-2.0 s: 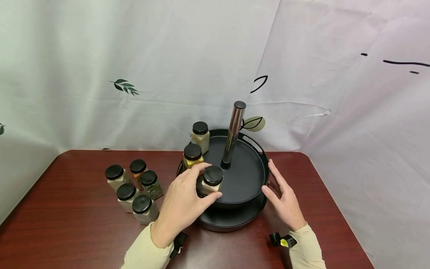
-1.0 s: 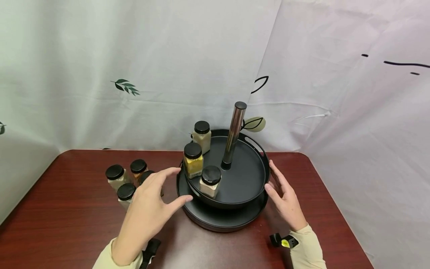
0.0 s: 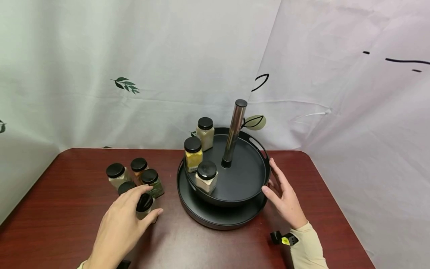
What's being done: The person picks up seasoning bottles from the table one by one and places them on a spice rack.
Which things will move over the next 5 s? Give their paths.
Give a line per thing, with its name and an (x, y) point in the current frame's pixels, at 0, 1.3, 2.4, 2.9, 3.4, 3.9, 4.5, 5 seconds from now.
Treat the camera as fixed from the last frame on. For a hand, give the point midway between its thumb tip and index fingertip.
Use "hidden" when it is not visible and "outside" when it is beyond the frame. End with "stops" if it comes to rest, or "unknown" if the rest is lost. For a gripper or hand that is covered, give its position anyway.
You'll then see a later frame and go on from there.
seasoning bottle with grey powder: (145, 205) (149, 210) (147, 210) (147, 211) (148, 210) (151, 207) (158, 202) (169, 195)
left hand: (151, 201) (147, 207) (144, 210) (143, 211) (145, 211) (149, 207) (155, 202) (169, 195)

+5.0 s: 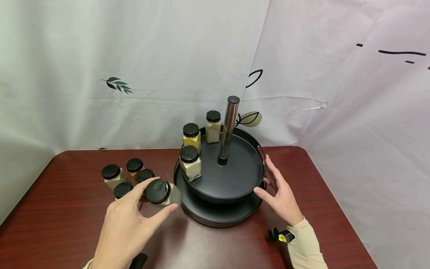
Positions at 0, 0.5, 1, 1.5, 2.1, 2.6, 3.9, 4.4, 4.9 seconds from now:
seasoning bottle with grey powder: (163, 194) (180, 184) (197, 176) (206, 176) (210, 178) (212, 179) (205, 176) stops
left hand: (163, 194) (179, 185) (197, 177) (209, 176) (214, 180) (215, 181) (175, 182) (155, 174) (126, 172)

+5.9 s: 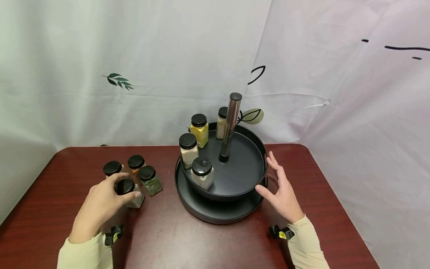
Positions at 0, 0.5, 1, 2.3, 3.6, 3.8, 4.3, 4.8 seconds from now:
seasoning bottle with pale beige powder: (130, 193) (130, 192) (130, 191) (130, 191) (140, 190) (147, 191) (168, 196) (191, 194)
left hand: (128, 186) (129, 185) (126, 195) (124, 193) (137, 189) (144, 190) (167, 198) (189, 197)

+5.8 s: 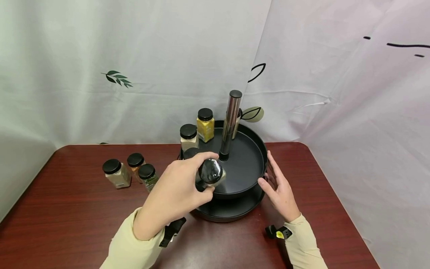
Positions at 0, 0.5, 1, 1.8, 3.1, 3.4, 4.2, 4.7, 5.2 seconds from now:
seasoning bottle with pale beige powder: (212, 174) (222, 177) (225, 176) (227, 176) (223, 174) stops
left hand: (211, 174) (219, 176) (222, 175) (223, 175) (208, 170) (183, 165) (143, 158) (134, 165) (120, 170)

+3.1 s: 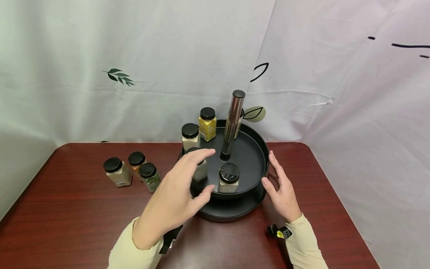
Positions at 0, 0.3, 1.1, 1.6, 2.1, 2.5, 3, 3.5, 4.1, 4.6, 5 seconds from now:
seasoning bottle with tan powder: (118, 172) (118, 172) (118, 172) (118, 172) (118, 172) (118, 172) (118, 172) (127, 180) stops
left hand: (210, 170) (186, 165) (145, 158) (136, 164) (121, 169) (110, 171) (103, 173) (104, 176) (105, 179) stops

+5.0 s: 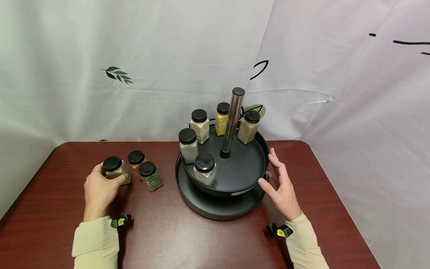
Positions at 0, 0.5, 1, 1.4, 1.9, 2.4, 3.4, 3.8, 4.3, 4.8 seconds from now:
seasoning bottle with tan powder: (117, 170) (116, 169) (108, 165) (105, 161) (106, 157) (124, 156) (158, 140) (176, 139) (194, 139) (214, 141)
left hand: (109, 171) (107, 171) (100, 164) (100, 159) (98, 155) (114, 153) (152, 140) (173, 137) (192, 139) (211, 139)

